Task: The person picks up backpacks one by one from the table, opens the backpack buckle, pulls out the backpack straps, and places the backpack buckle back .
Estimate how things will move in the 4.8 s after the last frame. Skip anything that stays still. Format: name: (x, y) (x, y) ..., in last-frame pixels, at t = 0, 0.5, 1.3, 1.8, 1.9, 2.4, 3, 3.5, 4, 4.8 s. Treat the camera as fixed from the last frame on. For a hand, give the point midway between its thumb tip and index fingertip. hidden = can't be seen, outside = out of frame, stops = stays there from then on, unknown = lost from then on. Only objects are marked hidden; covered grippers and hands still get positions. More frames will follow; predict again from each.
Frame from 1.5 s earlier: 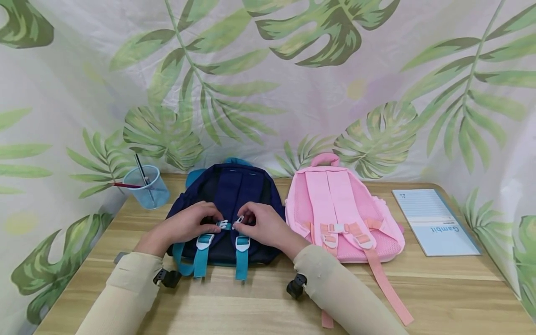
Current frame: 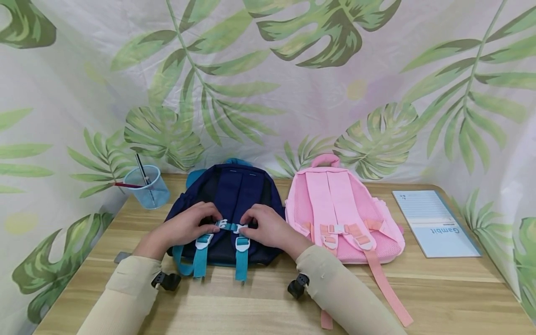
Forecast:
left hand: (213, 225) (208, 221) (204, 214) (202, 212) (202, 212) (201, 212) (202, 213) (204, 214) stops
right hand: (232, 226) (228, 223) (218, 222) (217, 219) (216, 218) (217, 208) (218, 207) (215, 211) (213, 210) (218, 215)

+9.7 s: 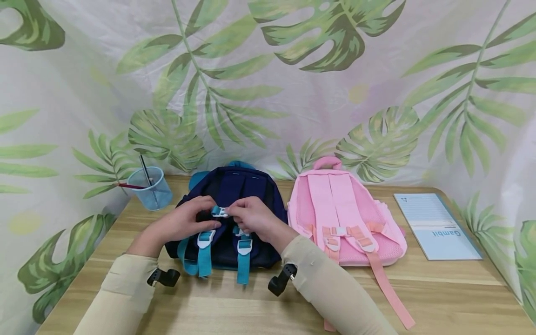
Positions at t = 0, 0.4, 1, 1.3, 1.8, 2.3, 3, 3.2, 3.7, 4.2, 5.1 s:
left hand: (211, 221) (211, 224) (212, 212) (212, 209) (209, 208) (209, 209) (209, 209) (209, 208) (210, 211) stops

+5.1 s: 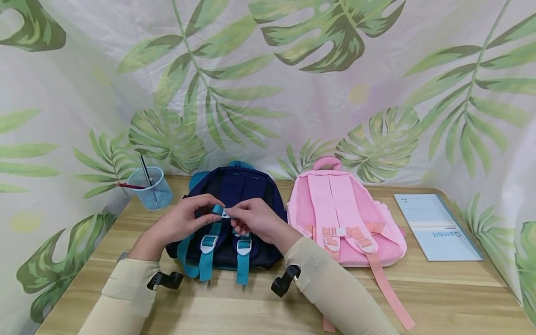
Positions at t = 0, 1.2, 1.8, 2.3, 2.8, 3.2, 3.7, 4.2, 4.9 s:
left hand: (214, 213) (215, 225) (216, 214) (216, 208) (214, 207) (214, 207) (212, 208) (211, 208) (216, 211)

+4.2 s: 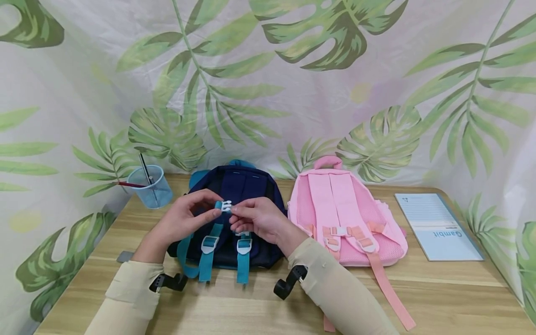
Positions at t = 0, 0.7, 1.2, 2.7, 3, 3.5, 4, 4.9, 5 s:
left hand: (212, 207) (216, 210) (216, 208) (219, 224) (219, 225) (220, 226) stops
right hand: (222, 211) (221, 211) (223, 206) (227, 209) (231, 206) (238, 203) (246, 207) (267, 227) (267, 227)

